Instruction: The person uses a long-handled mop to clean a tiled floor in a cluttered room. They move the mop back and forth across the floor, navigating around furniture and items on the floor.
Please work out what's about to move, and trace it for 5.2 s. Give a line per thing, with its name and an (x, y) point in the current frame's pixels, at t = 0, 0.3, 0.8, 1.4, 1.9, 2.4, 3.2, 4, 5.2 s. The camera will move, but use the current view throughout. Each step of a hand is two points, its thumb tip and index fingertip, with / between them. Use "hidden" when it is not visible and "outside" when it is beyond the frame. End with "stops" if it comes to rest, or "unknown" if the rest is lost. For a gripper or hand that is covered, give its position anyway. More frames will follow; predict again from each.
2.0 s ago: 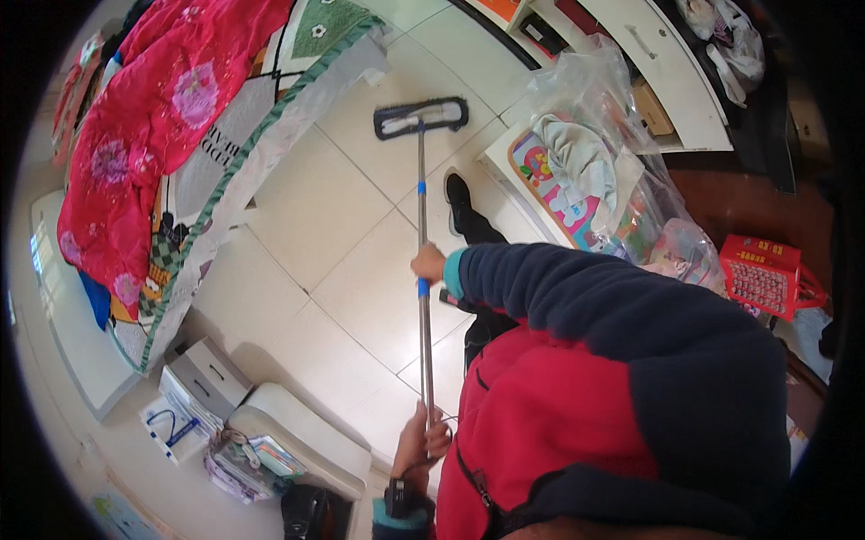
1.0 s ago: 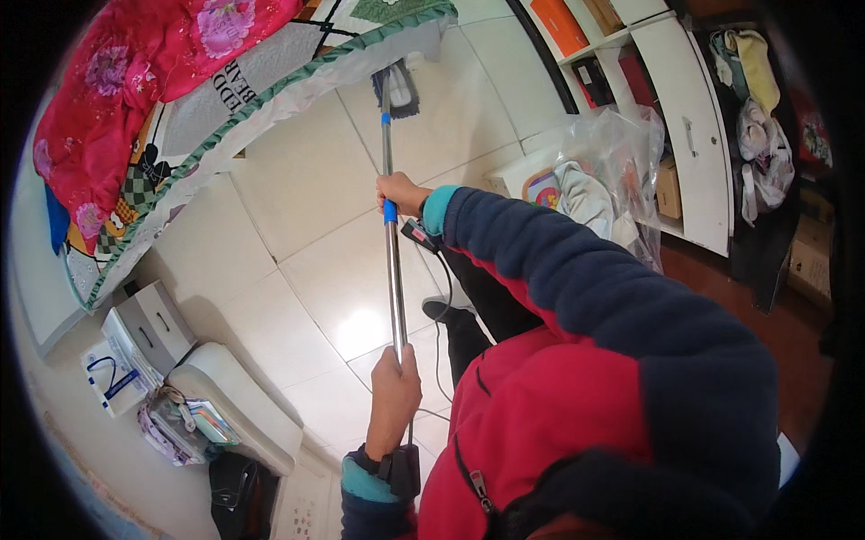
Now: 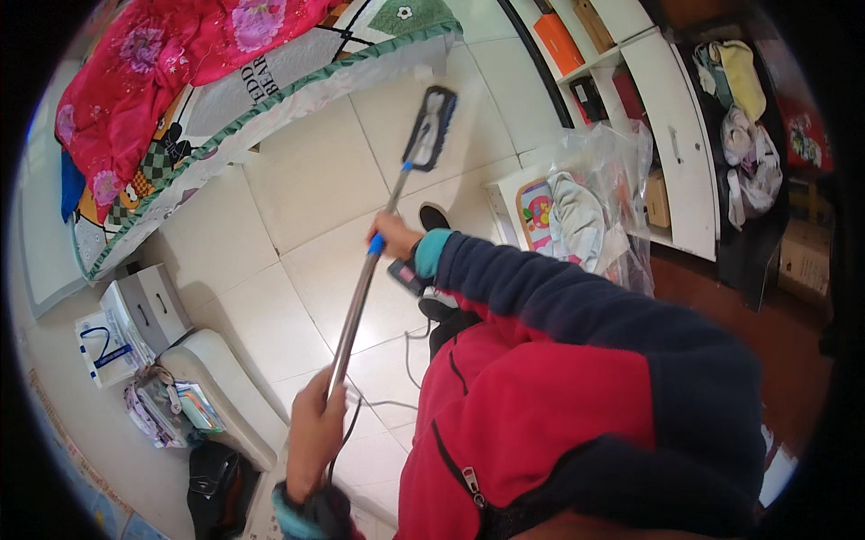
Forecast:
long-handled flat mop: (397, 192) (369, 174) (331, 175) (293, 178) (313, 251) (334, 296) (262, 275) (203, 312) (144, 294)
left hand: (342, 387)/(344, 374) (341, 381)/(344, 369) (341, 364)/(355, 367) (330, 324)/(349, 302) (396, 412)/(408, 392) (402, 456)/(418, 439) (294, 439)/(310, 423) (247, 429)/(254, 418) (161, 353)/(169, 340)
right hand: (373, 218)/(369, 227) (353, 211)/(351, 218) (337, 208)/(339, 215) (310, 214)/(312, 218) (354, 295)/(354, 284) (374, 328)/(369, 322) (307, 322)/(314, 315) (239, 316)/(246, 319) (175, 286)/(179, 286)

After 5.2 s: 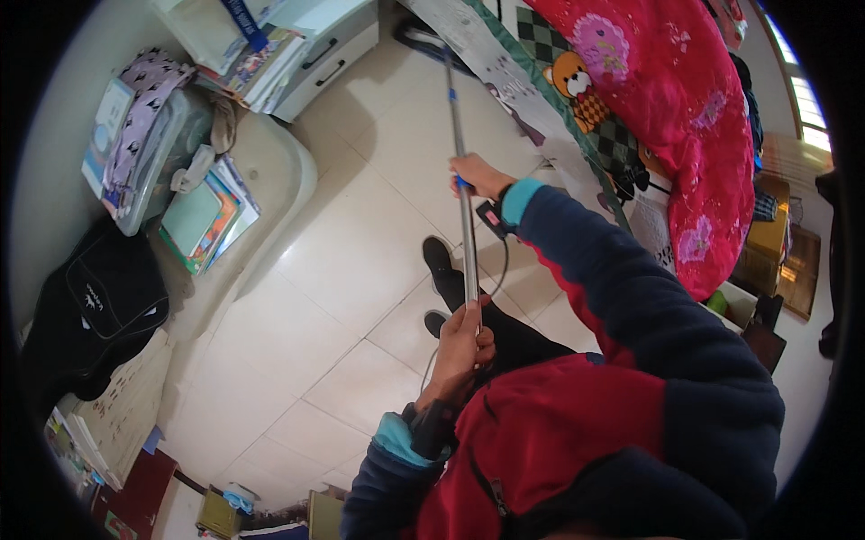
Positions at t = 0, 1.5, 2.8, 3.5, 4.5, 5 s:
long-handled flat mop: (457, 131) (348, 352) (236, 413) (194, 444) (269, 356) (208, 406)
left hand: (473, 300)/(491, 301) (360, 489)/(377, 485) (231, 508)/(236, 507) (174, 526)/(168, 517) (235, 461)/(232, 446) (183, 505)/(183, 498)
right hand: (448, 163)/(448, 171) (356, 351)/(359, 354) (251, 433)/(256, 422) (183, 445)/(184, 446) (281, 321)/(276, 327) (203, 424)/(208, 421)

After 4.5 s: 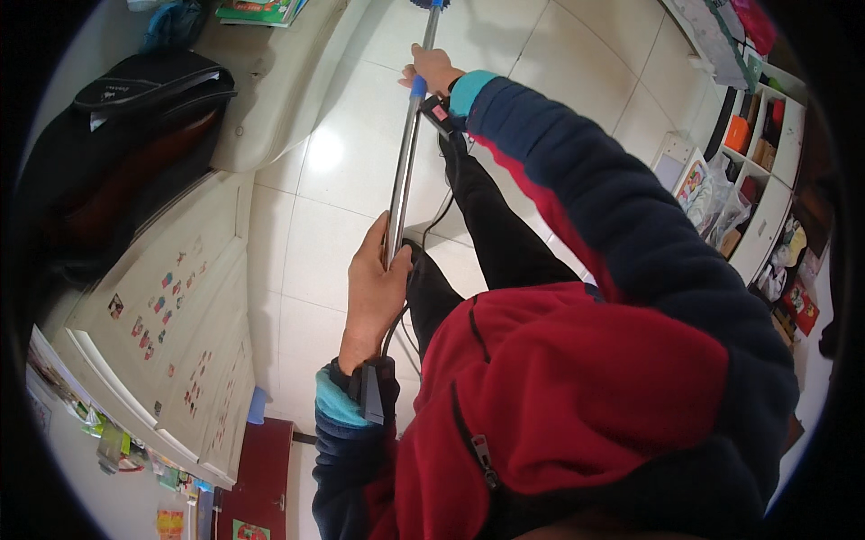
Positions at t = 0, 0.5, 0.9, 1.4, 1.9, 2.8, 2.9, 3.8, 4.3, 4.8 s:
long-handled flat mop: (430, 30) (313, 245) (290, 277) (397, 20) (359, 150) (333, 142) (343, 123) (303, 289) (431, 16) outside
left hand: (398, 257)/(385, 230) (306, 449)/(304, 438) (276, 469)/(267, 457) (344, 189)/(339, 178) (334, 374)/(334, 361) (285, 384)/(286, 375) (293, 361)/(293, 352) (299, 441)/(294, 427) (357, 227)/(351, 202) (525, 82)/(523, 41)
right hand: (411, 45)/(404, 59) (310, 299)/(316, 292) (276, 315)/(279, 320) (364, 77)/(375, 70) (356, 199)/(360, 189) (307, 178)/(309, 184) (317, 153)/(321, 160) (288, 333)/(289, 335) (378, 59)/(374, 65) (502, 10)/(505, 12)

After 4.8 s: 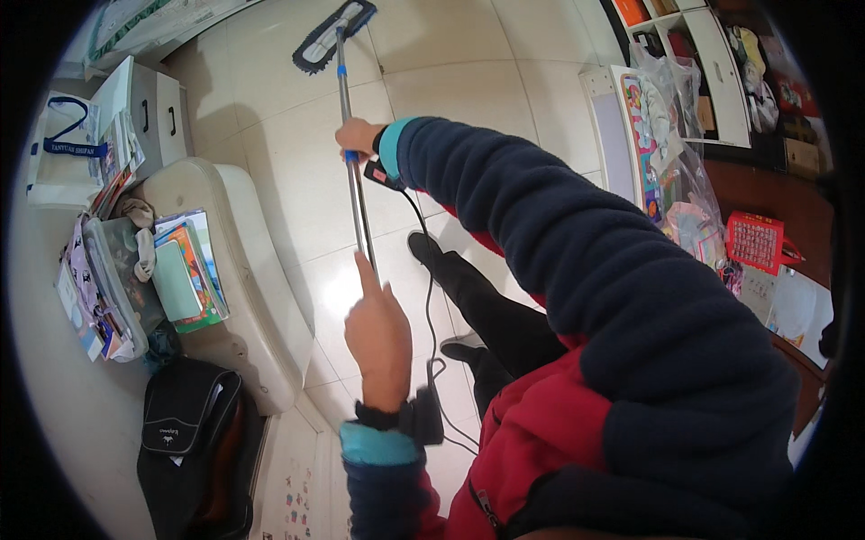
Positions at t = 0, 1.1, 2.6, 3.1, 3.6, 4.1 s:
long-handled flat mop: (345, 99) (430, 409) (516, 261) (519, 384) (517, 167) (557, 13)
left hand: (384, 295)/(353, 261) (484, 532)/(465, 524) (575, 442)/(558, 429) (574, 493)/(559, 487) (588, 354)/(566, 343) (604, 97)/(585, 84)
right hand: (345, 161)/(348, 160) (430, 443)/(431, 448) (507, 300)/(500, 298) (524, 420)/(522, 416) (492, 218)/(495, 226) (517, 44)/(516, 48)

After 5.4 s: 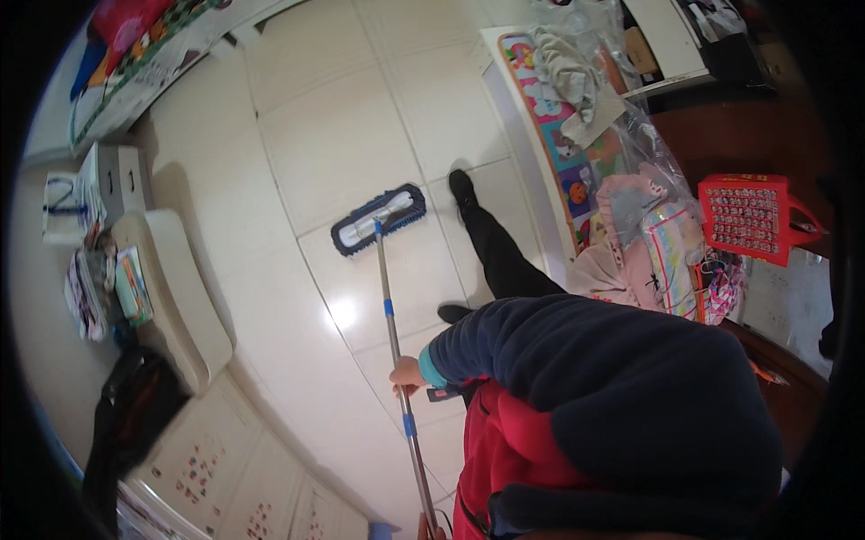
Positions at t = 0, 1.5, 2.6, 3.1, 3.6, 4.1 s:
long-handled flat mop: (395, 340) outside outside outside outside outside
left hand: (437, 511)/(421, 499) (395, 12)/(397, 27) outside outside outside outside
right hand: (392, 378)/(392, 384) (406, 42)/(409, 41) (452, 15)/(455, 11) (422, 32)/(429, 30) (445, 23)/(449, 20) (380, 51)/(384, 50)

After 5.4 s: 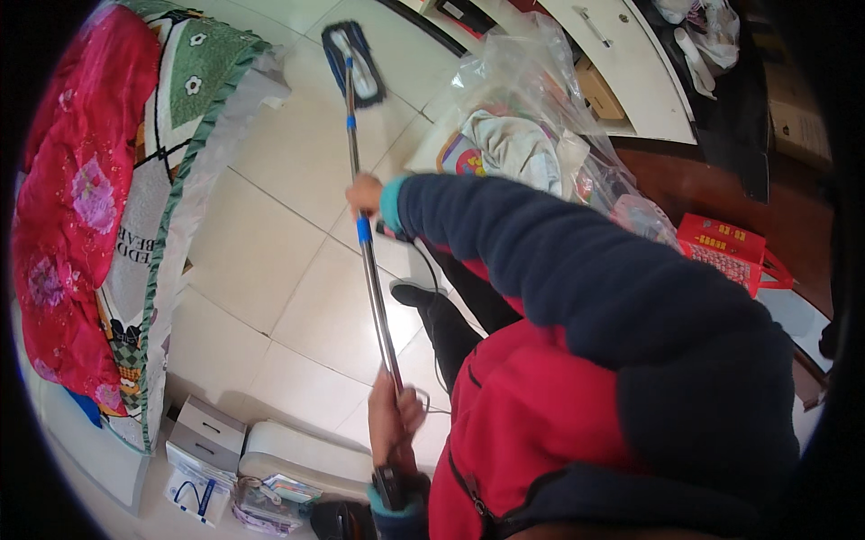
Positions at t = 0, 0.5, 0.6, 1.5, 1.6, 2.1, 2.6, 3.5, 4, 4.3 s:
long-handled flat mop: (354, 153) (372, 237) (369, 263) (360, 208) (352, 166) (321, 123) (374, 113) (364, 293) (423, 362) (438, 347)
left hand: (383, 371)/(398, 388) (400, 453)/(412, 452) (398, 476)/(408, 468) (385, 440)/(393, 428) (379, 397)/(392, 394) (374, 345)/(386, 334) (354, 365)/(337, 339) (401, 481)/(379, 465) (481, 502)/(463, 493) (501, 476)/(484, 469)
right hand: (359, 219)/(363, 215) (370, 303)/(373, 299) (364, 327)/(369, 325) (350, 265)/(355, 268) (352, 231)/(356, 228) (327, 199)/(326, 193) (350, 156)/(348, 169) (347, 316)/(346, 318) (396, 374)/(398, 377) (411, 352)/(415, 352)

